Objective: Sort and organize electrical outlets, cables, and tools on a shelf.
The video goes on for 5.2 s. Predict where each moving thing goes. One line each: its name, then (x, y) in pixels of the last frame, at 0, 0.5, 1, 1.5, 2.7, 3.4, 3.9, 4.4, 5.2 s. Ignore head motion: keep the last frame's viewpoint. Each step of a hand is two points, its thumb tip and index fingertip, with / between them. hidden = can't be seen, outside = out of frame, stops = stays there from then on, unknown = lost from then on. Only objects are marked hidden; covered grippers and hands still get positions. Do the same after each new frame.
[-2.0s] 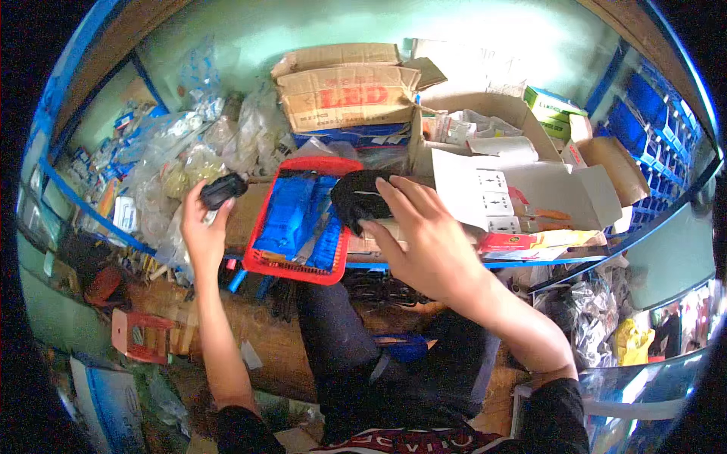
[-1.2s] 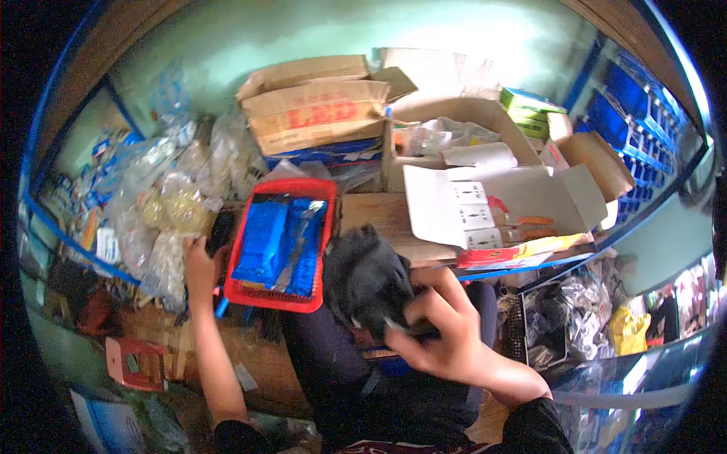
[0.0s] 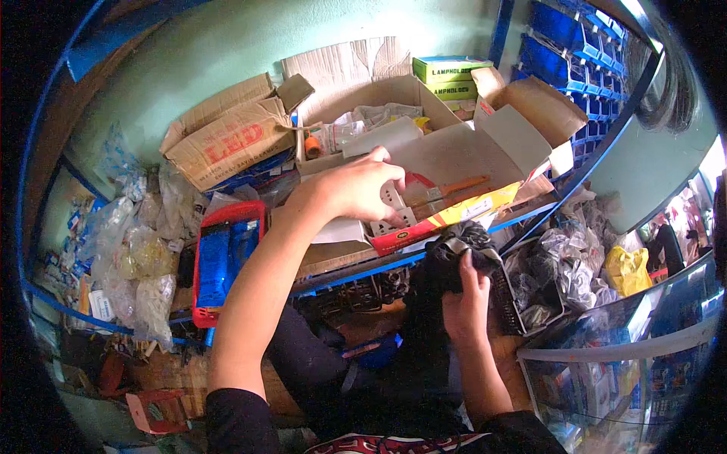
black patterned cloth: (452, 259) (470, 252) (369, 164) (444, 206) (455, 218) (371, 231) (390, 222) (475, 286) (477, 284)
white electrical outlet: (392, 195) (381, 179) (378, 193) (374, 209) (341, 200) (355, 187) (353, 195) (206, 208) (232, 228)
left hand: (391, 223)/(392, 195) (386, 182)/(394, 165) (354, 164)/(373, 133) (351, 184)/(364, 157) (347, 173)/(352, 163) (306, 167)/(350, 159) (296, 168)/(365, 161) (191, 187)/(195, 183) (239, 229)/(234, 209)
right hand: (440, 277)/(451, 253) (466, 260)/(469, 249) (419, 217)/(388, 164) (464, 245)/(466, 208) (478, 233)/(474, 215) (391, 278)/(385, 259) (382, 280)/(382, 259) (509, 282)/(506, 259) (518, 273)/(498, 254)

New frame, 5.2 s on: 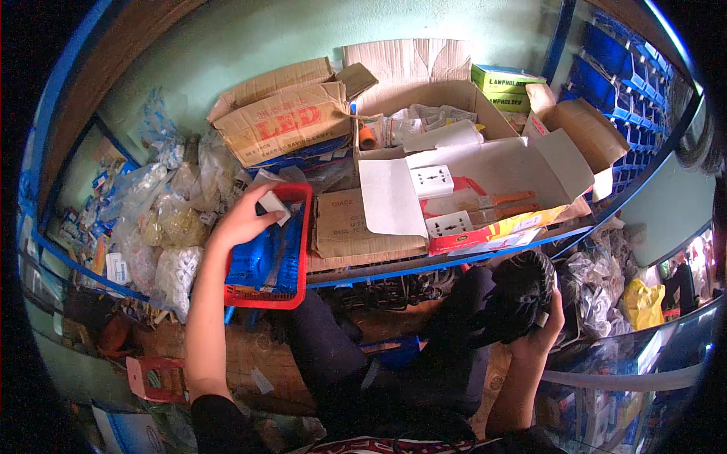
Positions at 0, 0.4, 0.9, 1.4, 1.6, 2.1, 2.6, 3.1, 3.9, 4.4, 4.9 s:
black patterned cloth: (513, 295) (513, 295) (493, 299) (500, 301) (502, 296) (429, 248) (435, 234) (437, 288) (395, 293) (430, 256) (419, 274)
white electrical outlet: (274, 208) (288, 201) stops
white electrical outlet: (432, 179) (432, 179) (435, 181) (439, 186) (453, 162) (423, 193) (397, 231) (366, 236) (347, 242) (383, 277) (382, 256)
left hand: (281, 209)/(279, 188) (281, 212)/(277, 193) (433, 188)/(434, 171) (429, 191)/(430, 165) (453, 191)/(447, 153) (392, 196)/(415, 174) (357, 223)/(394, 188) (347, 242)/(352, 193) (335, 248)/(347, 213) (395, 289)/(380, 235) (365, 261)/(358, 221)
right hand: (553, 290)/(537, 268) (551, 288)/(532, 267) (537, 288)/(518, 269) (535, 291)/(516, 269) (540, 292)/(522, 266) (410, 303)/(413, 274) (408, 287)/(421, 261) (438, 318)/(448, 293) (396, 318)/(396, 296) (419, 284)/(425, 263) (410, 299)/(412, 278)

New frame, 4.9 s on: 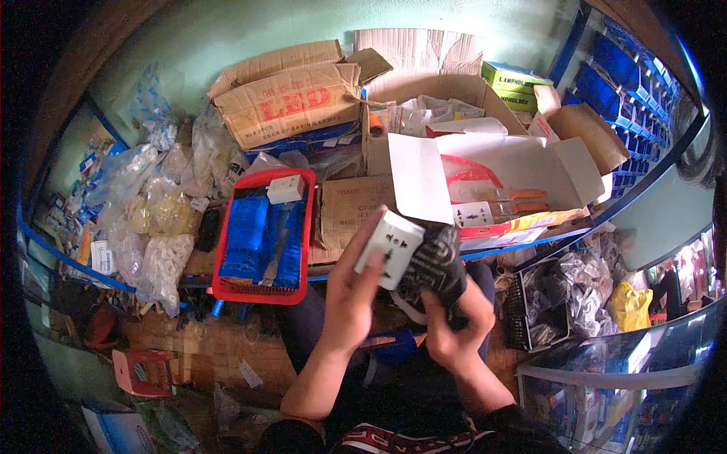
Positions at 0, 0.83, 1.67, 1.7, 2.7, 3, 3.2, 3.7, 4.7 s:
black patterned cloth: (434, 269) (457, 249) (423, 275) (417, 279) (393, 262) (373, 310) (401, 304) (413, 302) (415, 298)
white electrical outlet: (390, 249) (404, 256) (378, 256) (376, 253) (358, 248) (289, 221) (267, 217) (268, 216) (286, 209)
left hand: (380, 254)/(370, 211) (388, 264)/(369, 225) (385, 265)/(377, 232) (380, 261)/(373, 230) (367, 266)/(350, 222) (278, 222)/(281, 200) (268, 207)/(257, 196) (263, 207)/(245, 215) (472, 212)/(484, 193)
right hand: (423, 295)/(427, 273) (440, 279)/(447, 257) (416, 305)/(418, 287) (412, 308)/(413, 291) (399, 318)/(392, 284) (396, 328)/(395, 305) (411, 301)/(399, 296) (434, 282)/(413, 275) (415, 296)/(409, 285)

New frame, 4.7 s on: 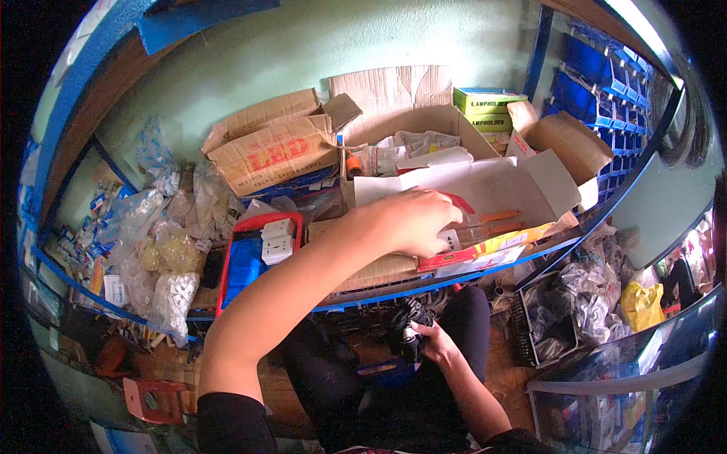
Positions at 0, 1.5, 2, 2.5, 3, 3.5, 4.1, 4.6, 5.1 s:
black patterned cloth: (410, 326) (417, 296) (365, 327) (354, 325) (353, 325) (388, 273) (365, 304) (403, 286) (393, 296)
white electrical outlet: (449, 239) (358, 304) (339, 291) (342, 290) (345, 286) (372, 302) (340, 275) (369, 304) (360, 307)
left hand: (446, 240)/(457, 221) (330, 289)/(358, 268) (314, 275)/(335, 266) (316, 278)/(335, 268) (318, 275)/(336, 267) (353, 288)/(366, 267) (312, 282)/(347, 265) (371, 307)/(354, 276) (359, 296)/(350, 290)
right hand: (409, 324)/(404, 314) (417, 317)/(423, 281) (398, 359)/(373, 323) (380, 361)/(352, 330) (379, 364)/(353, 326) (401, 309)/(388, 272) (365, 338)/(360, 298) (388, 305)/(396, 277) (389, 309)/(396, 289)

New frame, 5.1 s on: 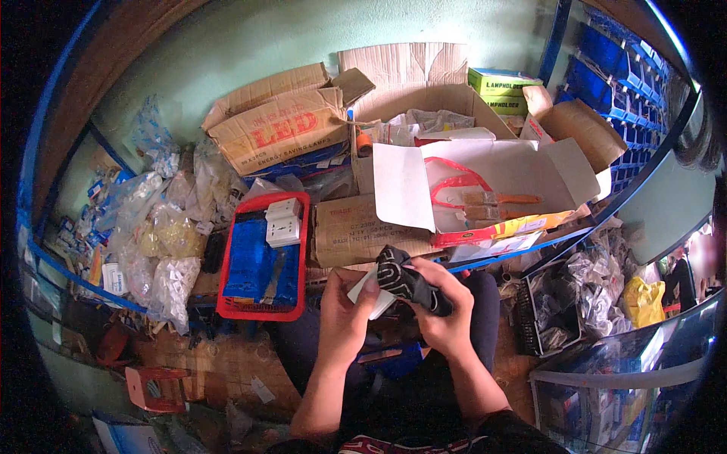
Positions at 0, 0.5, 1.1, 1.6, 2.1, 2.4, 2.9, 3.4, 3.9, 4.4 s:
black patterned cloth: (407, 281) (376, 250) (416, 234) (419, 222) (409, 232) (417, 251) (387, 259) (401, 263) (450, 261) (500, 230)
white electrical outlet: (371, 293) (340, 248) (346, 234) (380, 237) (363, 227) (337, 229) (353, 241) (361, 256) (282, 251) (278, 260)
left hand: (371, 282)/(360, 274) (355, 251)/(344, 206) (370, 261)/(311, 190) (393, 273)/(361, 201) (389, 264)/(331, 192) (376, 252)/(308, 206) (384, 277)/(348, 209) (382, 285)/(356, 221) (314, 266)/(263, 231) (294, 256)/(263, 248)
right hand: (402, 295)/(410, 274) (371, 291)/(379, 232) (394, 250)/(409, 223) (394, 277)/(408, 195) (386, 271)/(394, 223) (412, 268)/(407, 237) (381, 290)/(374, 249) (384, 290)/(378, 251) (437, 267)/(440, 242) (501, 217)/(506, 207)

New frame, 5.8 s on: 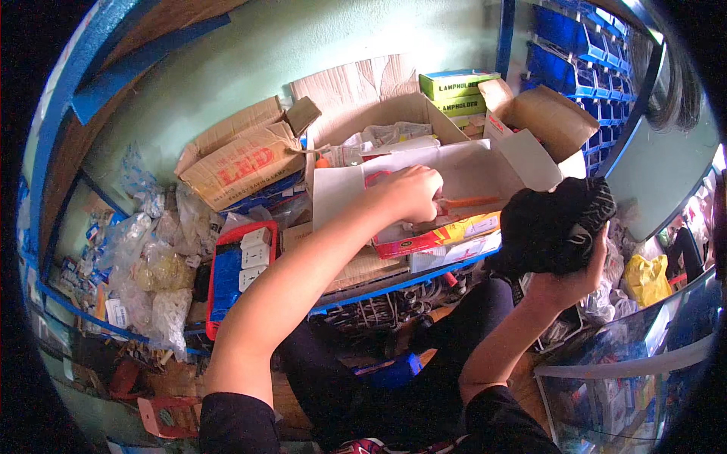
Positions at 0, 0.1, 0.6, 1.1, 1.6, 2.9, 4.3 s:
black patterned cloth: (554, 227) (544, 223) (452, 224) (488, 222) (450, 238) (367, 305) (453, 253)
orange-handled paintbrush: (451, 203) (445, 184) (431, 223) (426, 250) hidden (333, 250) (232, 293)
left hand: (434, 207)/(428, 196) (430, 191)/(421, 180) (418, 247)/(419, 255) (408, 277)/(412, 280) (417, 284)/(420, 256) (339, 230)/(349, 223) (223, 254)/(220, 250)
right hand: (592, 234)/(593, 206) (579, 230)/(582, 202) (453, 221)/(465, 183) (498, 211)/(507, 181) (453, 219)/(469, 186) (368, 275)/(350, 253) (457, 226)/(450, 190)

